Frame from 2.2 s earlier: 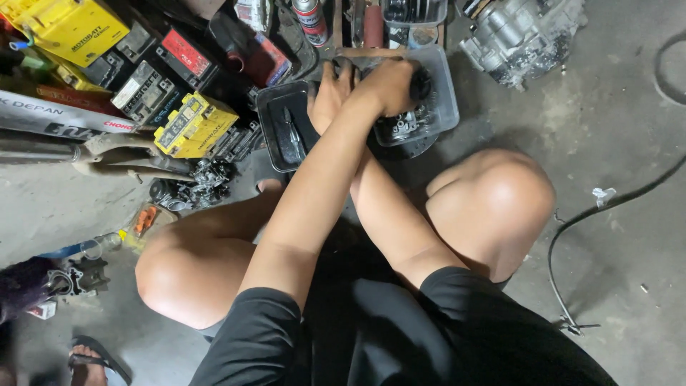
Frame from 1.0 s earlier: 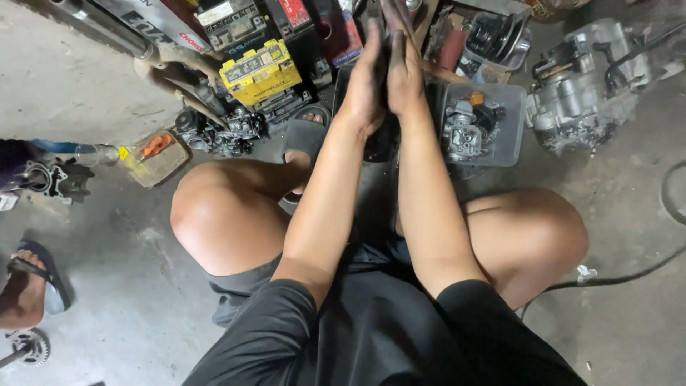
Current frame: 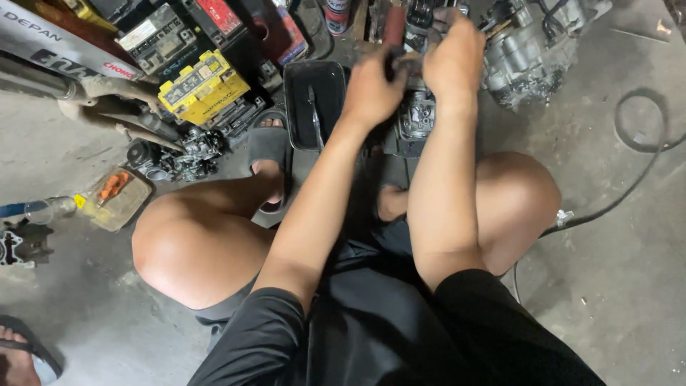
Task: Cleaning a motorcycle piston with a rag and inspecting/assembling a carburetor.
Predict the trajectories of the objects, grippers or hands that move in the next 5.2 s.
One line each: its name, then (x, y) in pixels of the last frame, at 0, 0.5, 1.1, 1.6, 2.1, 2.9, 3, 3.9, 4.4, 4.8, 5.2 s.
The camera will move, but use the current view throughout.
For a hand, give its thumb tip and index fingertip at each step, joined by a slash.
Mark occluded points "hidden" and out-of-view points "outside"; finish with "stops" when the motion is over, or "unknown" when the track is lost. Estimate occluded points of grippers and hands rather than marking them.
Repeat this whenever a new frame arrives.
left hand: (401, 72)/(398, 54) (421, 144)/(426, 95) (420, 140)/(425, 94) (419, 139)/(422, 91) (424, 145)/(429, 97) (279, 105)/(278, 103) (285, 111)/(287, 110) (313, 118)/(316, 109) (315, 119)/(318, 114) (315, 123)/(320, 119) (322, 131)/(321, 114)
right hand: (439, 39)/(437, 19) (468, 24)/(470, 19) (464, 37)/(468, 36) (450, 42)/(457, 38) (431, 48)/(438, 46) (313, 127)/(316, 124) (320, 124)/(322, 121) (336, 90)/(346, 92) (338, 86)/(348, 85) stops

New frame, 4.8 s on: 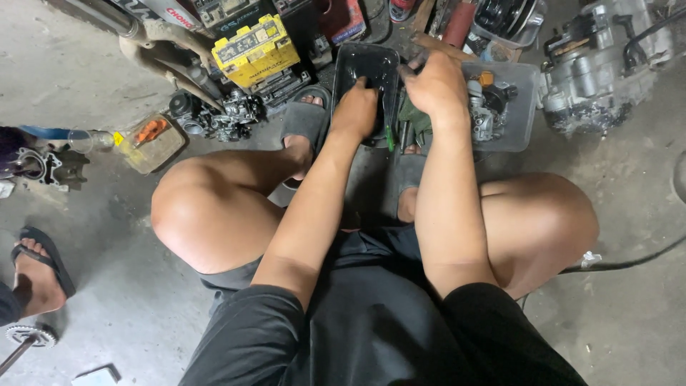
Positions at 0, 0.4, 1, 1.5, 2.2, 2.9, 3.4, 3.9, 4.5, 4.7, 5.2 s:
green rag: (415, 115) (415, 115) (415, 115) (415, 115) (417, 96) (418, 96) (419, 89) (424, 67) (469, 44) (472, 43) (489, 45)
small brass carburetor jet: hidden hidden hidden (374, 75) hidden hidden hidden hidden hidden hidden (480, 17)
left hand: (367, 104)/(372, 101) (372, 114)/(374, 96) (360, 97)/(369, 82) (366, 71)/(370, 70) (368, 80)/(370, 71) (370, 75)/(370, 68) (412, 72)/(413, 65) (411, 61)/(418, 54) (448, 64)/(455, 27) (452, 46)/(459, 16) (472, 32)/(474, 19)
right hand: (405, 71)/(414, 70) (405, 72)/(414, 71) (409, 76)/(413, 73) (381, 87)/(384, 84) (416, 96)/(429, 67) (450, 86)/(463, 85) (443, 66)/(447, 65) (428, 74)/(446, 43) (478, 30)/(496, 23) (470, 36)/(500, 26) (496, 42)/(511, 16)

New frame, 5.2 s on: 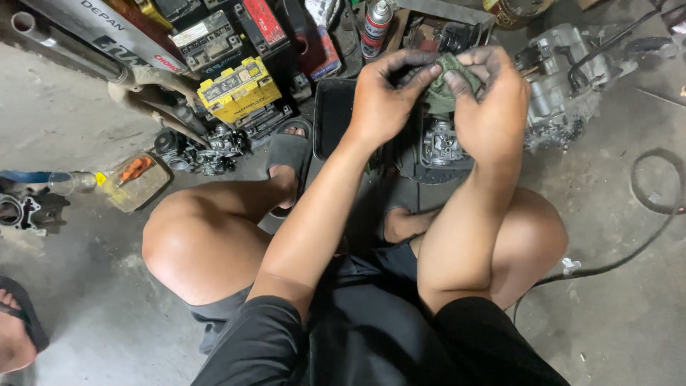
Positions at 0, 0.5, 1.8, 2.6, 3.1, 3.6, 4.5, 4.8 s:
green rag: (447, 85) (452, 79) (437, 83) (436, 86) (429, 87) (432, 88) (431, 88) (425, 88)
left hand: (434, 74)/(434, 63) (424, 74)/(430, 58) (430, 71)/(424, 57) (437, 76)/(432, 50) (424, 72)/(424, 56) (437, 86)/(435, 69) (423, 78)/(430, 59) (425, 81)/(424, 66)
right hand: (455, 81)/(463, 61) (456, 79)/(462, 57) (452, 76)/(455, 58) (463, 75)/(454, 60) (441, 82)/(452, 64) (448, 79)/(458, 70) (446, 84)/(449, 70) (441, 85)/(442, 68)

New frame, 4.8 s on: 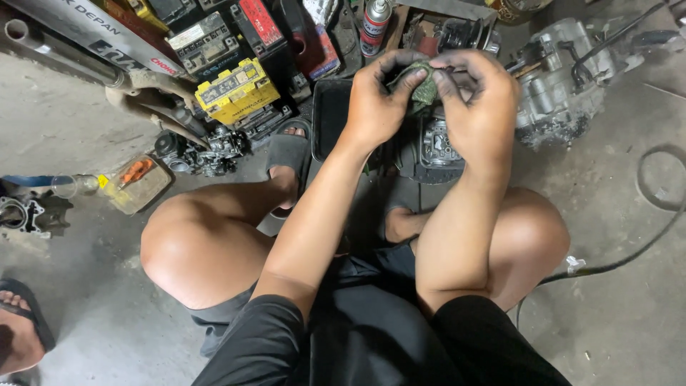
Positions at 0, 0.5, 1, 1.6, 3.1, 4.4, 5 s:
green rag: (420, 85) (420, 86) (413, 89) (407, 91) (410, 107) (419, 128) (419, 128)
small brass carburetor jet: (431, 66) (430, 66) (425, 81) (426, 85) (419, 86) (441, 84) (445, 82)
left hand: (421, 77)/(420, 62) (427, 93)/(416, 35) (413, 104)/(407, 46) (414, 106)/(410, 70) (415, 106)/(411, 93) (403, 97)/(394, 99) (424, 144)/(420, 130)
right hand: (437, 80)/(437, 64) (441, 78)/(432, 63) (431, 91)/(433, 81) (433, 93)/(436, 90) (428, 93)/(426, 81) (453, 75)/(452, 70) (459, 74)/(456, 67)

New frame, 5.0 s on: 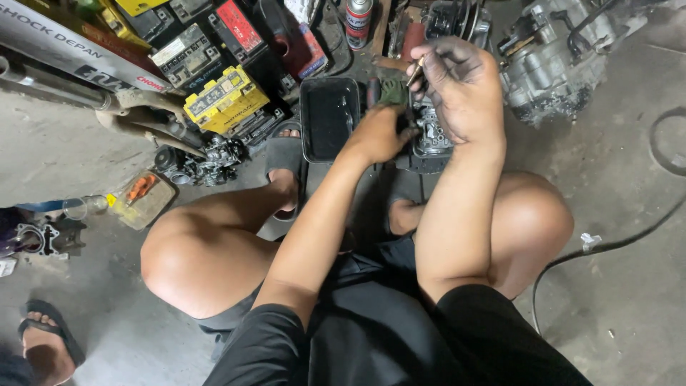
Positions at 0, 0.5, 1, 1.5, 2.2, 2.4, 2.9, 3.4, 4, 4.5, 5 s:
small brass carburetor jet: (415, 71) (406, 69) (386, 85) (384, 104) (372, 95) (369, 97) (363, 80) (400, 57) (404, 57) (431, 63) (479, 67)
left hand: (411, 134)/(406, 120) (355, 78)/(346, 41) (391, 107)/(384, 76) (386, 118)/(382, 99) (326, 82)/(312, 89) (330, 80)/(304, 50) (370, 92)/(360, 81) (392, 88)/(387, 59) (432, 141)/(427, 97) (425, 151)/(427, 107) (421, 154)/(431, 123)
right hand: (427, 61)/(424, 54) (413, 68)/(409, 46) (391, 102)/(400, 50) (388, 109)/(392, 95) (385, 94)/(394, 86) (381, 95)/(389, 88) (379, 86)/(379, 80) (407, 76)/(427, 71) (407, 75)/(412, 59) (431, 80)/(439, 64) (476, 81)/(484, 66)

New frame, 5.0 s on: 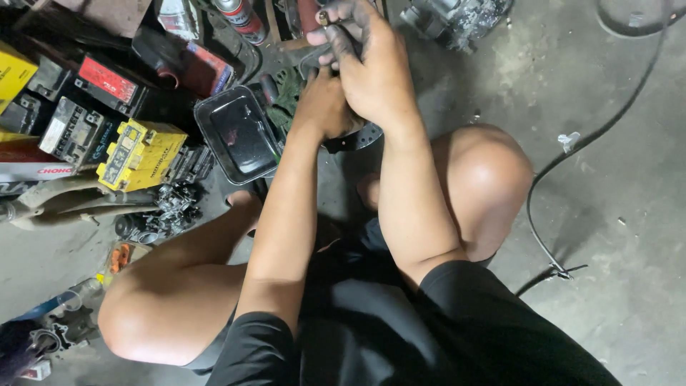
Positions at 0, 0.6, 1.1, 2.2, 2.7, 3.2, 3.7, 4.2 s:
small brass carburetor jet: (323, 18) (374, 8) hidden hidden hidden hidden (340, 15) (309, 7)
silver carburetor body: hidden (340, 75) (341, 75) (344, 72) (334, 70) (333, 74) (328, 76) (277, 76)
left hand: (353, 119)/(350, 83) (336, 111)/(323, 46) (341, 107)/(334, 41) (349, 97)/(327, 55) (345, 88)/(317, 52) (338, 103)/(321, 54) (336, 109)/(317, 46) (314, 106)/(218, 46)
right hand: (329, 34)/(327, 15) (378, 22)/(378, 7) (383, 68)/(385, 52) (391, 70)/(388, 56) (379, 65)/(375, 55) (380, 74)/(379, 63) (340, 25)/(337, 17) (307, 16)/(298, 6)

